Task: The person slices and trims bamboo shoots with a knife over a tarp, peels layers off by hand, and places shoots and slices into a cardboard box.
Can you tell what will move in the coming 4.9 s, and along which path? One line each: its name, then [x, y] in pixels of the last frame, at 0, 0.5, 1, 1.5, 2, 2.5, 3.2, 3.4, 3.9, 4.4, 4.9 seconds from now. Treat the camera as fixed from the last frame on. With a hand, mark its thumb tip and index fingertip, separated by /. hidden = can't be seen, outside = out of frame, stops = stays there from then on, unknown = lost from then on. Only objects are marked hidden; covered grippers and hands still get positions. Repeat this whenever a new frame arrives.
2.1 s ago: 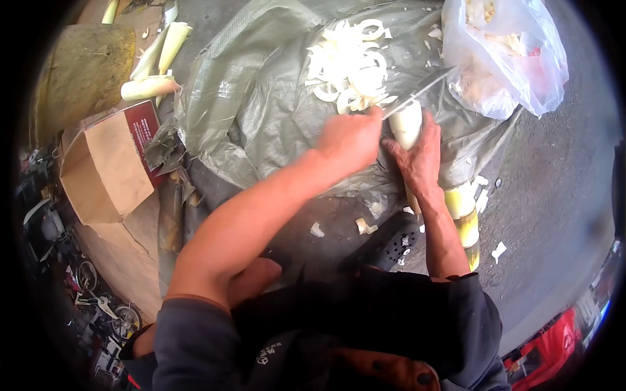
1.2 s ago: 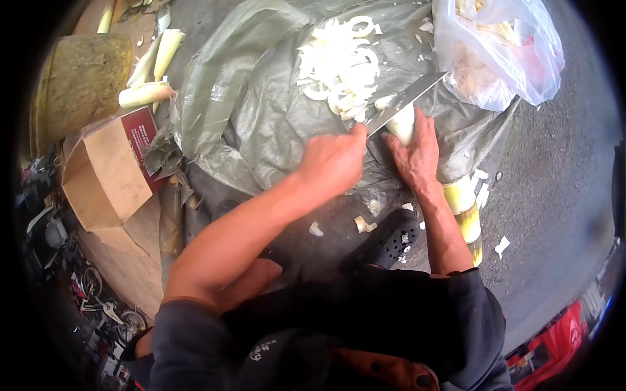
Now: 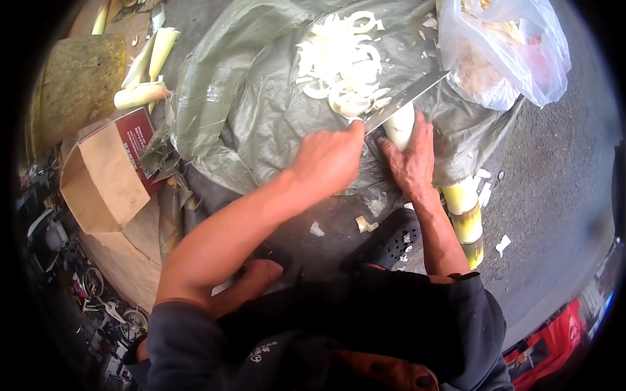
steel cleaver: [401, 100] [382, 129] [387, 126] [407, 103] [411, 113] [413, 130] [393, 87] [369, 62] [387, 116] [374, 145] [355, 121]
left hand: [349, 150]/[347, 137] [317, 178]/[315, 167] [327, 178]/[326, 167] [354, 140]/[351, 129] [348, 141]/[348, 128] [354, 143]/[350, 124] [331, 114]/[333, 104] [322, 105]/[324, 97] [318, 149]/[316, 136] [304, 182]/[304, 174] [302, 172]/[299, 161]
right hand: [384, 141]/[415, 109] [388, 140]/[418, 111] [389, 140]/[417, 112] [387, 142]/[416, 114] [386, 146]/[418, 115] [386, 143]/[413, 110] [394, 146]/[416, 112] [394, 145]/[419, 108] [396, 140]/[419, 113] stops

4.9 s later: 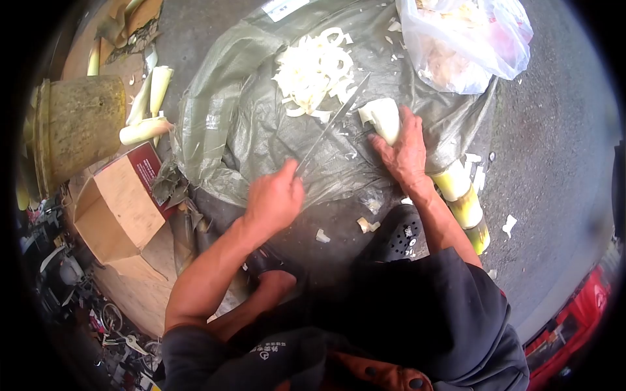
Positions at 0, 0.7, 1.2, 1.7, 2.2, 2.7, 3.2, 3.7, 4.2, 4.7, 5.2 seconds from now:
steel cleaver: [331, 127] [330, 122] [275, 182] [275, 182] [275, 182] [275, 182] [275, 182] [317, 151] [330, 135] [339, 125] [342, 145]
peeled tapered bamboo shoot: [387, 129] [405, 154] [409, 156] [394, 145] [383, 163] [386, 175] [405, 157] [396, 153] [393, 134] [386, 129] [386, 133]
pale piece of bamboo husk: hidden hidden hidden [374, 115] [339, 124] [201, 132] hidden hidden hidden hidden hidden
left hand: [297, 181]/[294, 171] [329, 158]/[329, 137] [363, 112]/[359, 109] [381, 126]/[368, 106] [344, 128]/[344, 112] [177, 122]/[176, 101] [98, 209]/[93, 199] [293, 185]/[280, 168] [276, 189]/[275, 180] [303, 182]/[300, 170] [293, 192]/[297, 180]
right hand: [377, 137]/[403, 107] [394, 138]/[410, 114] [399, 141]/[421, 118] [375, 148]/[405, 114] [373, 161]/[380, 112] [378, 165]/[373, 121] [399, 132]/[403, 117] [385, 137]/[407, 113] [377, 138]/[402, 111] [373, 139]/[399, 108] [372, 138]/[393, 110]

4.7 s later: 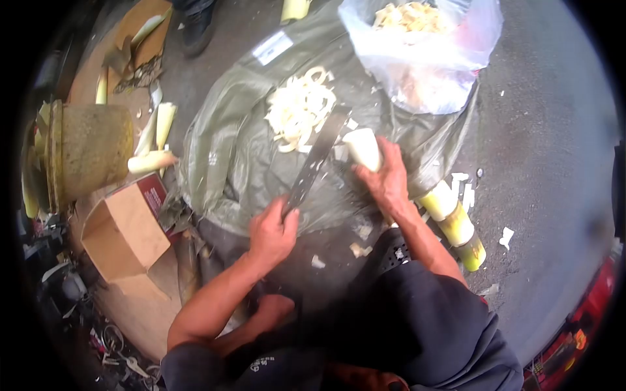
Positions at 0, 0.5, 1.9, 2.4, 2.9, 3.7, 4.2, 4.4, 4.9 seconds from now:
steel cleaver: [317, 158] [322, 176] [331, 162] [341, 152] [336, 122] [347, 142] [329, 157] [324, 171] [357, 129]
peeled tapered bamboo shoot: [368, 158] [369, 162] [372, 159] [372, 159] [375, 173] [371, 163] [368, 166] [370, 164] [370, 160]
left hand: [292, 210]/[290, 200] [285, 220]/[288, 208] [295, 209]/[295, 202] [310, 204]/[309, 196] [311, 167]/[311, 159] [320, 188]/[319, 180] [299, 203]/[297, 195] [290, 220]/[290, 212] [332, 172]/[331, 166]

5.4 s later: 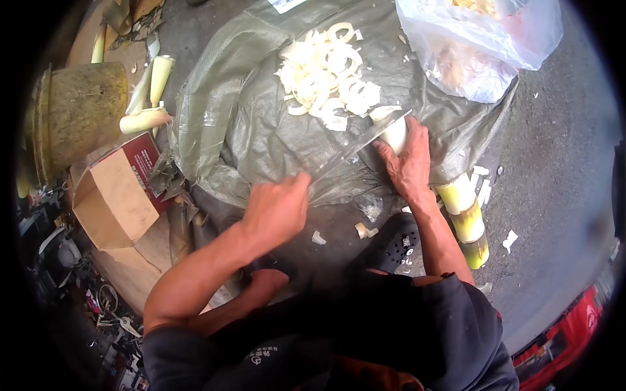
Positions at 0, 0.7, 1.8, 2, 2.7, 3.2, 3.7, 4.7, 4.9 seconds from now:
steel cleaver: [354, 147] [394, 104] [388, 120] [391, 116] [366, 88] [360, 143] [393, 103] [394, 102] [381, 96]
peeled tapered bamboo shoot: [394, 139] [395, 136] [393, 140] [392, 144] [396, 154] [394, 146] [398, 146] [394, 143] [395, 149]
left hand: [301, 193]/[302, 185] [350, 151]/[350, 141] [340, 169]/[341, 160] [344, 163]/[345, 153] [323, 140]/[322, 129] [302, 192]/[300, 185] [348, 138]/[348, 129] [349, 146]/[349, 135] [340, 138]/[338, 127]
right hand: [380, 144]/[409, 116] [382, 144]/[409, 115] [387, 144]/[407, 119] [382, 147]/[408, 117] [393, 137]/[409, 118] [379, 147]/[407, 115] stops

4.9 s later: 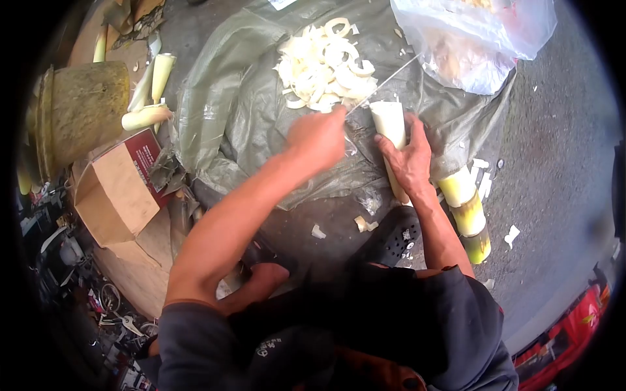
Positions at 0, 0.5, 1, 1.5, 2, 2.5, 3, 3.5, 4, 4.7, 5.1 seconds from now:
steel cleaver: [378, 88] [362, 138] [389, 102] [359, 136] [380, 110] [364, 120] [369, 133] [386, 95] [360, 145] [390, 101] [360, 111]
left hand: [337, 129]/[335, 119] [307, 187]/[306, 179] [342, 141]/[341, 133] [304, 183]/[301, 174] [333, 157]/[333, 148] [317, 165]/[315, 157] [319, 184]/[318, 175] [341, 128]/[343, 120] [308, 191]/[307, 184] [348, 143]/[347, 133] [313, 163]/[312, 152]

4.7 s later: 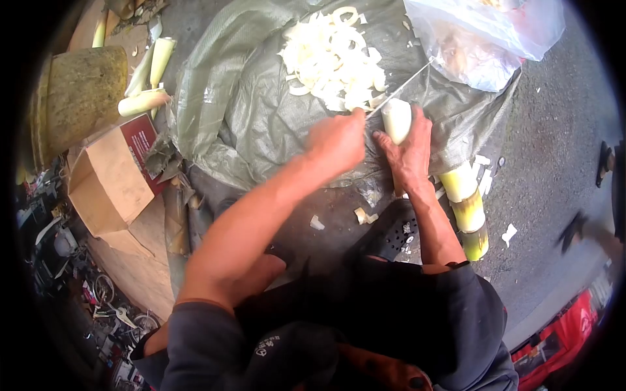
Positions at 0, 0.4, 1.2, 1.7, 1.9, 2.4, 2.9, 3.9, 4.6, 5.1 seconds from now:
steel cleaver: [396, 92] [367, 100] [386, 89] [363, 132] [380, 118] [388, 86] [364, 128] [346, 114] [339, 119] [351, 164]
peeled tapered bamboo shoot: [397, 129] [394, 128] [396, 122] [395, 127] [396, 130] [398, 134] [395, 130] [407, 129] [417, 121] [388, 189]
left hand: [352, 132]/[351, 122] [316, 150]/[315, 139] [348, 133]/[346, 123] [311, 180]/[310, 172] [327, 168]/[326, 161] [343, 123]/[343, 112] [312, 175]/[311, 165] [310, 160]/[310, 151] [306, 171]/[305, 160] [311, 201]/[308, 194]
right hand: [383, 129]/[415, 107] [382, 126]/[406, 103] [383, 123]/[412, 100] [387, 126]/[408, 106] [388, 125]/[407, 106] [385, 125]/[411, 106] [387, 125]/[408, 108] [436, 103]/[418, 93] [450, 114]/[452, 99] [402, 216]/[399, 194]

